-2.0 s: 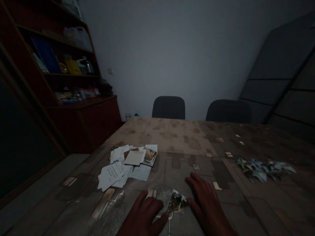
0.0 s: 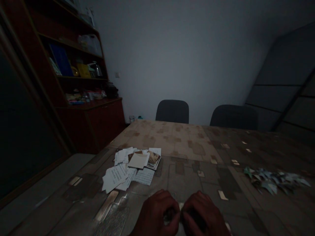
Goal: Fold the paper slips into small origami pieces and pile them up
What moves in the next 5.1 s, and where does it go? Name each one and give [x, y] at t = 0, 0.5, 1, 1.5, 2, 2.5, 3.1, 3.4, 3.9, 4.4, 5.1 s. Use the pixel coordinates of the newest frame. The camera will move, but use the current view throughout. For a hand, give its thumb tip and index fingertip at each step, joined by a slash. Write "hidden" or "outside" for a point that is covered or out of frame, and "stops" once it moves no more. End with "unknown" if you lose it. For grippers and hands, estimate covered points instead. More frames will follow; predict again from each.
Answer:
folded printed paper slip: [179, 211] [180, 212] [181, 214] [183, 218] [183, 214] [190, 203] [182, 208] [177, 204] [184, 209] [189, 206] [186, 217]
left hand: [171, 215]/[177, 219] [168, 209]/[172, 214] [169, 208]/[172, 212] [173, 212]/[174, 216] [169, 209]/[173, 215] [165, 196]/[166, 200] [173, 196]/[170, 201] [168, 190]/[165, 195] [173, 190]/[170, 199] [176, 216]/[187, 208] [177, 217]/[176, 228]
right hand: [187, 211]/[185, 216] [199, 195]/[197, 202] [191, 202]/[193, 214] [190, 209]/[187, 212] [194, 201]/[191, 203] [195, 194]/[197, 207] [191, 196]/[193, 211] [192, 209]/[187, 194] [192, 206]/[186, 204] [194, 214]/[185, 192] [200, 215]/[192, 218]

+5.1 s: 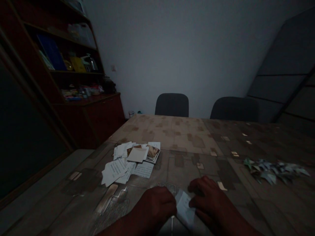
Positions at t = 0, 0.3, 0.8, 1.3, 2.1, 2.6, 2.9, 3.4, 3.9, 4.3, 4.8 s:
folded printed paper slip: [185, 208] [186, 207] [184, 202] [183, 203] [183, 201] [183, 201] [185, 201] [187, 201] [188, 201] [189, 201] [186, 202]
left hand: [176, 208]/[175, 217] [175, 215]/[173, 214] [172, 208]/[172, 210] [170, 204]/[171, 207] [172, 202]/[171, 203] [171, 203]/[171, 204] [177, 202]/[182, 204] [184, 209]/[185, 210] [186, 210]/[187, 210] [185, 214]/[191, 209] [183, 212]/[187, 208]
right hand: [199, 205]/[191, 208] [198, 210]/[192, 211] [192, 204]/[195, 212] [194, 201]/[195, 207] [191, 200]/[193, 205] [192, 200]/[194, 205] [192, 200]/[194, 203] [201, 204]/[198, 213] [199, 211]/[198, 217] [204, 202]/[197, 201] [199, 202]/[194, 184]

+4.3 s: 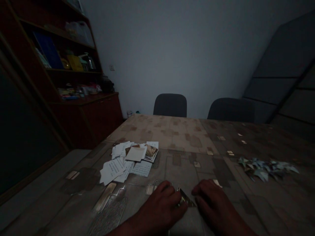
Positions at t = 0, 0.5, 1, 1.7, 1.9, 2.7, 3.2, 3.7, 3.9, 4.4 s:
folded printed paper slip: [186, 198] [183, 199] [181, 199] [181, 199] [181, 199] [181, 199] [181, 199] [179, 198] stops
left hand: [182, 210]/[188, 205] [180, 209]/[183, 205] [163, 209]/[166, 208] [164, 205]/[165, 212] [163, 207]/[165, 212] [173, 207]/[173, 210] [166, 206]/[167, 206] [175, 197]/[171, 201] [175, 212]/[172, 200] [176, 197]/[171, 204]
right hand: [199, 199]/[194, 198] [195, 199]/[190, 182] [197, 199]/[192, 184] [191, 212]/[183, 209] [203, 214]/[193, 209] [203, 211]/[194, 209] [196, 208]/[189, 204] [185, 206]/[181, 203] stops

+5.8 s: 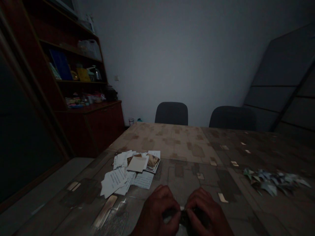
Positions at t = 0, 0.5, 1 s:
left hand: [174, 213]/[180, 218] [166, 208]/[171, 215] [174, 213]/[180, 220]
right hand: [190, 207]/[189, 217] [200, 190]/[200, 198] [185, 210]/[188, 220]

